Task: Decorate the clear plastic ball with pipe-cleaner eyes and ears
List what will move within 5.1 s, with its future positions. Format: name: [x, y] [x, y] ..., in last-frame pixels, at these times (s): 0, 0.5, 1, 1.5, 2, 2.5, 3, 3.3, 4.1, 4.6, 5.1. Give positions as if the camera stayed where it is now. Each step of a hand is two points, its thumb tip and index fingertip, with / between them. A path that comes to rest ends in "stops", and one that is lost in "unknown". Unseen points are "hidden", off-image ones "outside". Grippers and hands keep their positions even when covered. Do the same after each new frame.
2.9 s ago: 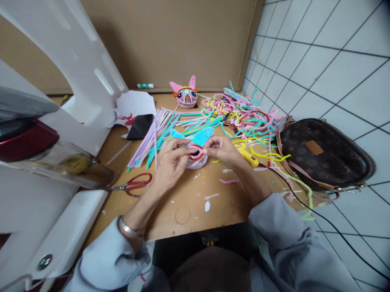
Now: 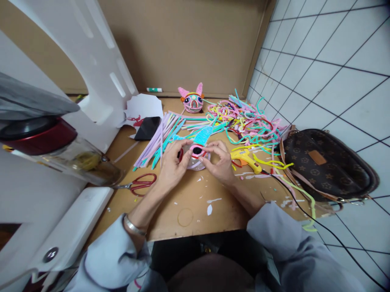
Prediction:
left hand: [192, 150]/[193, 144] [193, 151]/[192, 153] [193, 152]/[194, 152] [193, 155]/[194, 156] [193, 153]/[192, 152] [194, 153]/[193, 151] [193, 154]/[195, 151] [192, 154]/[193, 152] [194, 153]/[187, 156] [195, 153]/[188, 157] [190, 149]/[192, 155]

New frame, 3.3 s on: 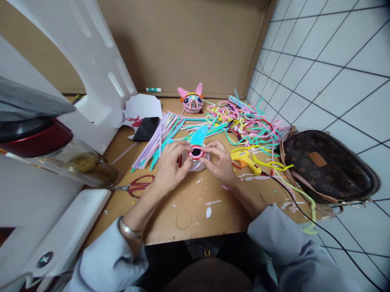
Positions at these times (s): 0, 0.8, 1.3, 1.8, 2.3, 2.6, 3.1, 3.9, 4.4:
left hand: [191, 156]/[192, 153] [193, 154]/[186, 158] [195, 154]/[187, 159] [189, 151]/[191, 157] [192, 154]/[189, 154] [193, 154]/[192, 154] [186, 157]/[200, 155] stops
right hand: [198, 159]/[196, 150] [197, 156]/[195, 155] [196, 155]/[196, 156] [201, 153]/[201, 155] [201, 153]/[201, 155] [201, 153]/[201, 155] [202, 153]/[201, 155] [205, 152]/[204, 150] [204, 154]/[208, 150]

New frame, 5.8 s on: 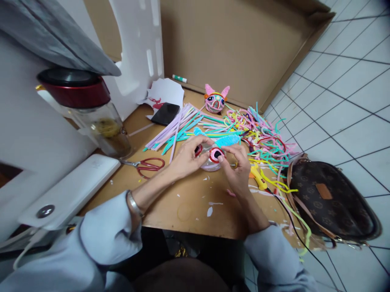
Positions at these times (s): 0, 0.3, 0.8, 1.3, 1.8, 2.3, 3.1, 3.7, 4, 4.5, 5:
left hand: [210, 153]/[213, 147] [210, 155]/[212, 153] [212, 156]/[212, 156] [210, 156]/[210, 155] [210, 155]/[209, 156] [209, 154]/[209, 154] [212, 156]/[211, 157] [211, 156]/[212, 157] stops
right hand: [219, 156]/[219, 150] [215, 157]/[214, 151] [217, 158]/[214, 153] [215, 159]/[212, 154] [214, 159]/[212, 151] [219, 160]/[209, 155] [217, 157]/[218, 158] stops

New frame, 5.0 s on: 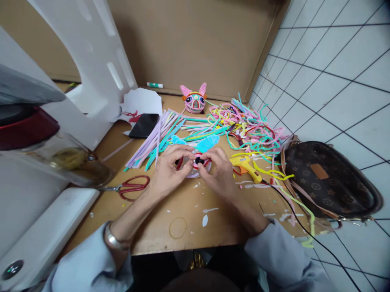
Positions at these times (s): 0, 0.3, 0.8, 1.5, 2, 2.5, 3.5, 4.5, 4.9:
right hand: [201, 162]/[199, 161] [201, 162]/[200, 161] [201, 163]/[200, 161] [204, 162]/[200, 161] [202, 164]/[202, 162] [203, 164]/[202, 161] [202, 164]/[199, 160] [201, 163]/[203, 160] [210, 158]/[211, 153]

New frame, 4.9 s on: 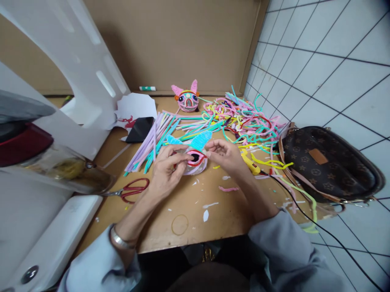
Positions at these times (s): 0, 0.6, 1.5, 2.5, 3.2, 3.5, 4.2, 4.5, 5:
yellow hot glue gun: [248, 161] [248, 161] [248, 161] [248, 161] [239, 156] [237, 157] [232, 142] [228, 143] [225, 143]
right hand: [205, 154]/[205, 149] [199, 159]/[197, 158] [200, 160]/[200, 162] [200, 159]/[200, 160] [235, 160]/[245, 157] [232, 162]/[244, 162] [229, 149]/[235, 144] [225, 150]/[231, 145] [224, 150]/[228, 147]

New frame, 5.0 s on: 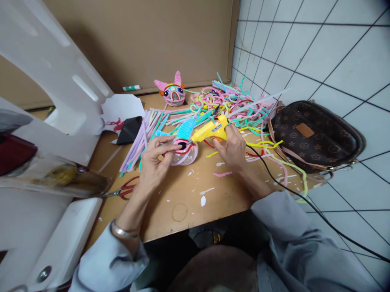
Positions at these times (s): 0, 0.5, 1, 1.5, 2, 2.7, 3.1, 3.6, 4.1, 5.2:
yellow hot glue gun: [213, 130] [212, 129] [213, 129] [214, 129] [234, 152] [237, 153] stops
right hand: [214, 138]/[217, 134] [214, 137]/[217, 134] [214, 136]/[217, 135] [214, 137]/[218, 134] [233, 156]/[240, 153] [190, 142]/[189, 144] [189, 145]/[189, 148] [191, 143]/[190, 148] [187, 145]/[190, 139] [187, 146]/[192, 141]

